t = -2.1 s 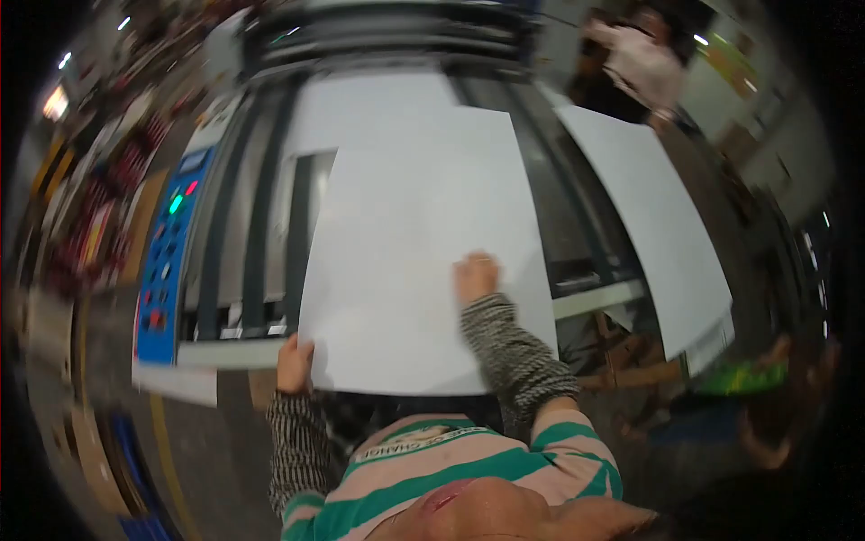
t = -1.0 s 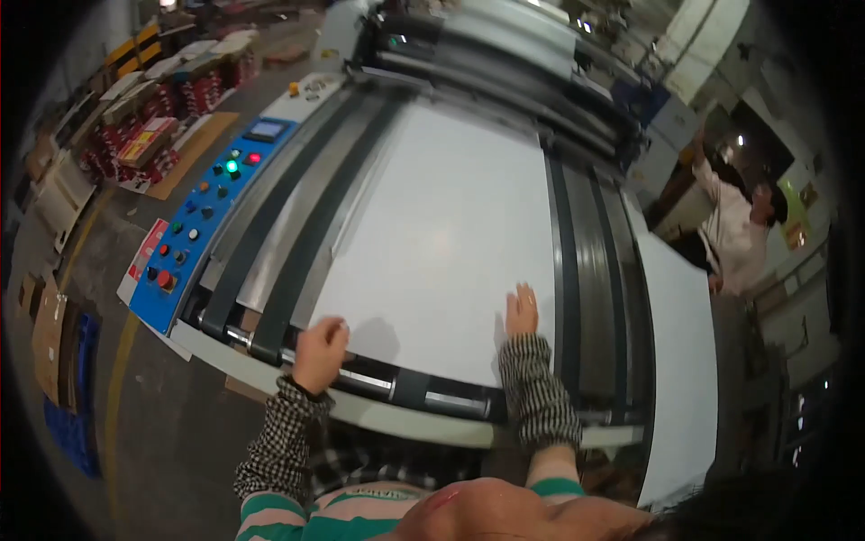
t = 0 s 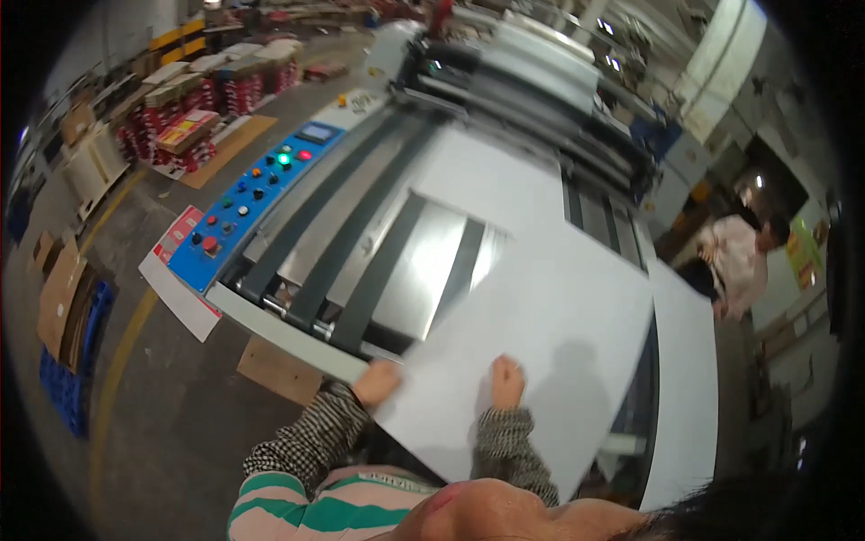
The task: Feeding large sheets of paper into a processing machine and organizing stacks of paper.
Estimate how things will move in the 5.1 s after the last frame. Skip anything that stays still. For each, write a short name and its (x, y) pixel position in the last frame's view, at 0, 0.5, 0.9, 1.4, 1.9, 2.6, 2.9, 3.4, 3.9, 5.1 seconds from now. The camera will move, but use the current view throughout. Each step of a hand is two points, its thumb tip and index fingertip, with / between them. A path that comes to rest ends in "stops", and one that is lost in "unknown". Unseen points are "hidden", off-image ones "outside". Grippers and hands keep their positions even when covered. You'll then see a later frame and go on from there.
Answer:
large white paper sheet: (530, 354) (462, 283) (472, 254) (496, 153) (496, 153) (496, 153) (496, 153) hidden hidden hidden
large white paper sheet: (684, 372) (684, 372) (684, 372) hidden hidden (453, 285) (454, 260) (474, 223) (482, 200) hidden
large white paper sheet: hidden hidden hidden hidden hidden (682, 371) (682, 371) (682, 371) (657, 350) (465, 252)
left hand: (402, 379)/(399, 379) (333, 369)/(338, 366) (355, 293)/(349, 287) (555, 302)/(553, 285) (535, 339)/(531, 306) (333, 361)/(337, 356) (339, 336)/(343, 336) (396, 294)/(389, 285) (475, 363)/(471, 356) (349, 299)/(341, 289)
right hand: (505, 364)/(503, 366) (502, 375)/(518, 360) (508, 325)/(523, 312) (611, 381)/(618, 380) (497, 437)/(501, 434) (495, 349)/(512, 338) unknown

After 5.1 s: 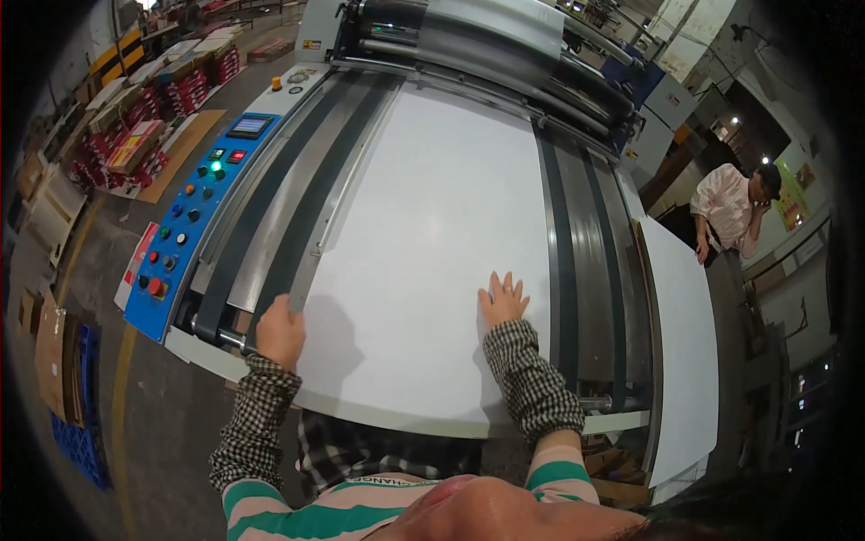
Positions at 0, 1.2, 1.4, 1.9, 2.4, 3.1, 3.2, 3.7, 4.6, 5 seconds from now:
large white paper sheet: (432, 243) (459, 153) (459, 153) hidden hidden hidden hidden hidden hidden hidden
large white paper sheet: (684, 345) (476, 371) (440, 368) (415, 289) (471, 214) (471, 214) (471, 214) (471, 214) hidden hidden
large white paper sheet: hidden (690, 351) (690, 351) (690, 351) (690, 351) (513, 367) (490, 364) (431, 327) (570, 271) (570, 271)
large white paper sheet: hidden hidden hidden hidden hidden (689, 359) (689, 359) (689, 359) (693, 360) (605, 384)
left hand: (307, 319)/(298, 307) (340, 386)/(343, 378) (309, 417)/(313, 406) (291, 362)/(294, 358) (245, 336)/(245, 338) (369, 390)/(374, 382) (348, 388)/(355, 379) (299, 418)/(304, 409) (234, 309)/(235, 314) (458, 421)/(458, 410)
right hand: (482, 290)/(496, 274) (499, 353)/(505, 344) (497, 379)/(515, 360) (479, 322)/(495, 301) (643, 399)/(661, 394) (483, 351)/(484, 347) (492, 351)/(493, 349) (491, 383)/(507, 364) (658, 418)/(665, 416) (512, 360)/(514, 352)

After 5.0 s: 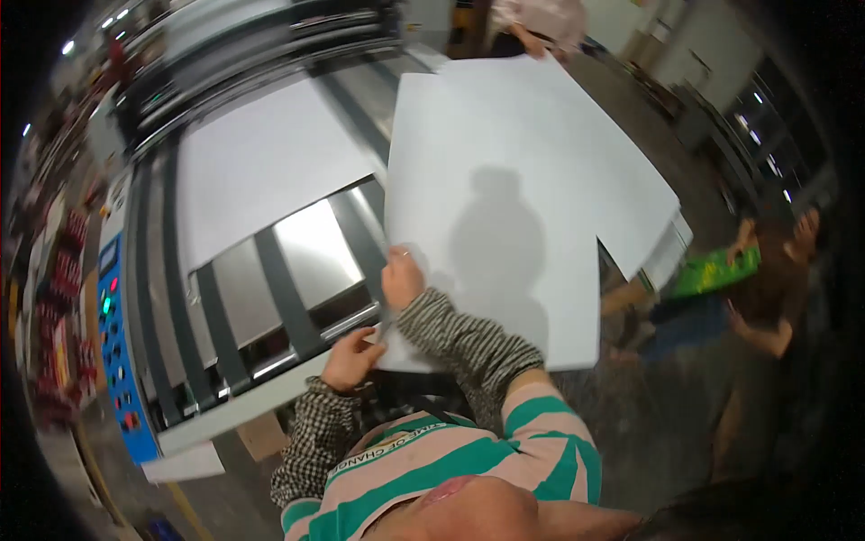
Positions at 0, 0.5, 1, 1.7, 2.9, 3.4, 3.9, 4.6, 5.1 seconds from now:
large white paper sheet: (487, 223) (329, 270) (286, 245) (283, 187) (283, 187) hidden hidden hidden hidden
large white paper sheet: (601, 156) (601, 156) (601, 156) (563, 130) (272, 281) (263, 226) (255, 182) (255, 182) hidden
large white paper sheet: hidden hidden hidden hidden (548, 137) (548, 137) (555, 135) (316, 278) (263, 263)
left hand: (378, 346)/(376, 337) (275, 412)/(274, 401) (260, 414)/(261, 405) (181, 408)/(185, 410) (280, 427)/(281, 416) (214, 376)/(217, 377) (213, 373)/(218, 372) (283, 391)/(284, 380) (261, 400)/(264, 393)
right hand: (390, 263)/(390, 255) (384, 283)/(389, 260) (347, 276)/(347, 251) (572, 195)/(582, 187) (382, 293)/(384, 266) (342, 233)/(346, 211) (567, 227)/(579, 214) (384, 271)/(387, 259) (365, 279)/(368, 253)

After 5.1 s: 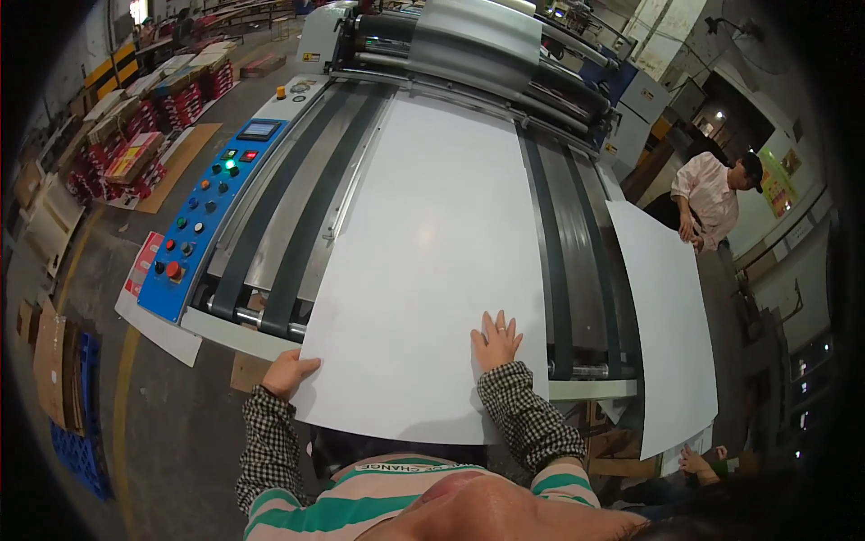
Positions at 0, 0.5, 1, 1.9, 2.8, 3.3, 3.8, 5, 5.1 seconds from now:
large white paper sheet: (432, 264) (440, 222) (472, 192) (472, 192) hidden hidden hidden hidden hidden
large white paper sheet: (668, 311) (668, 311) (663, 328) (443, 300) (529, 191) (529, 191) (529, 191) hidden hidden
large white paper sheet: hidden hidden hidden (674, 319) (680, 313) (595, 345) (454, 308) (461, 185) (461, 185)
large white paper sheet: hidden hidden hidden hidden hidden (698, 330) (698, 330) (664, 308) (666, 312)
left hand: (319, 360)/(322, 355) (285, 296)/(285, 299) (367, 310)/(369, 307) (319, 400)/(325, 390) (236, 315)/(237, 319) (448, 381)/(445, 369) (319, 387)/(323, 379) (286, 291)/(290, 292) (310, 290)/(313, 289)
right hand: (475, 333)/(489, 315) (503, 283)/(507, 273) (592, 384)/(604, 374) (488, 365)/(503, 346) (634, 374)/(660, 365) (486, 329)/(491, 321) (496, 349)/(509, 334) (628, 388)/(636, 387) (623, 384)/(629, 384)

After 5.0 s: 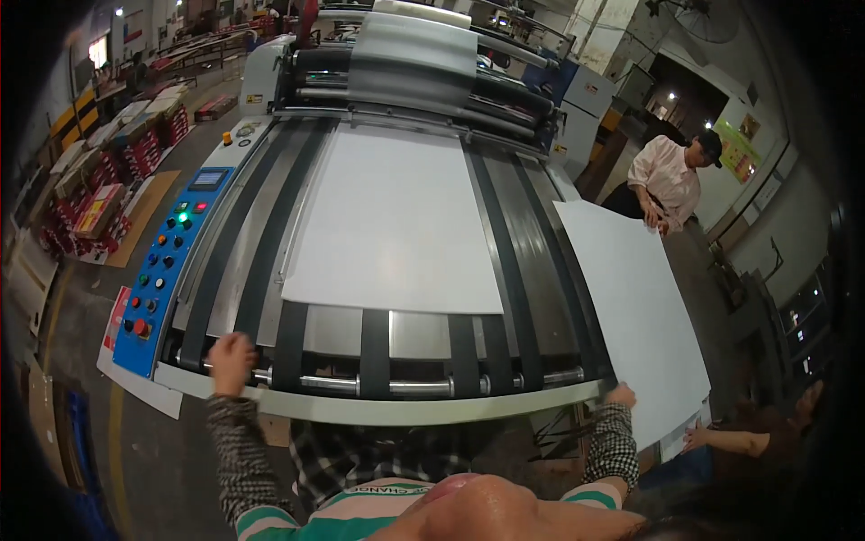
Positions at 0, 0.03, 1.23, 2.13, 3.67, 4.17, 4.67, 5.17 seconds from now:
large white paper sheet: (638, 304) (640, 308) (385, 305) (416, 225) (416, 225) hidden hidden hidden
large white paper sheet: hidden hidden (645, 309) (640, 317) (368, 259) (394, 194) stops
large white paper sheet: hidden hidden hidden hidden (635, 304) (641, 302) (536, 358) (396, 358)
left hand: (248, 337)/(252, 338) (270, 334)/(273, 333) (285, 409)/(290, 402) (281, 341)/(284, 341) (268, 353)/(266, 350) (292, 352)/(289, 350) (423, 406)/(422, 395) (302, 433)/(304, 423)
right hand: (612, 389)/(621, 386) (607, 386)/(613, 385) (447, 359)/(458, 337) (597, 387)/(604, 388) (434, 304)/(446, 287) (616, 371)/(633, 363) (450, 344)/(454, 340) (467, 377)/(479, 359)

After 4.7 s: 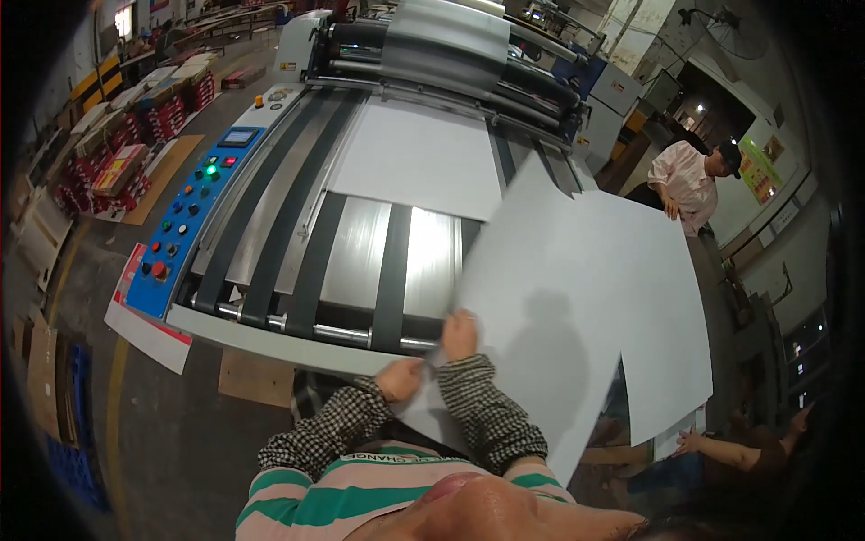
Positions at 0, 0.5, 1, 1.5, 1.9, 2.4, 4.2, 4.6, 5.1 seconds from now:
large white paper sheet: (534, 325) (398, 305) (387, 229) (485, 188) (485, 188) (485, 188) hidden hidden hidden
large white paper sheet: (660, 298) (660, 298) (660, 298) (659, 309) (590, 323) (434, 304) (419, 143) (419, 143) hidden
large white paper sheet: hidden hidden hidden hidden (670, 324) (670, 324) (485, 313) (407, 292) (398, 243)
left hand: (420, 375)/(420, 365) (299, 391)/(302, 382) (272, 322)/(274, 322) (251, 301)/(255, 303) (426, 377)/(426, 372) (309, 373)/(312, 365) (369, 368)/(373, 361) (299, 392)/(302, 381) (278, 316)/(281, 315)
right hand: (452, 316)/(456, 313) (466, 351)/(479, 335) (453, 287)/(463, 272) (646, 393)/(656, 393) (466, 324)/(465, 323) (478, 344)/(492, 331) (439, 327)/(440, 322) (465, 352)/(477, 334) (451, 287)/(462, 272)

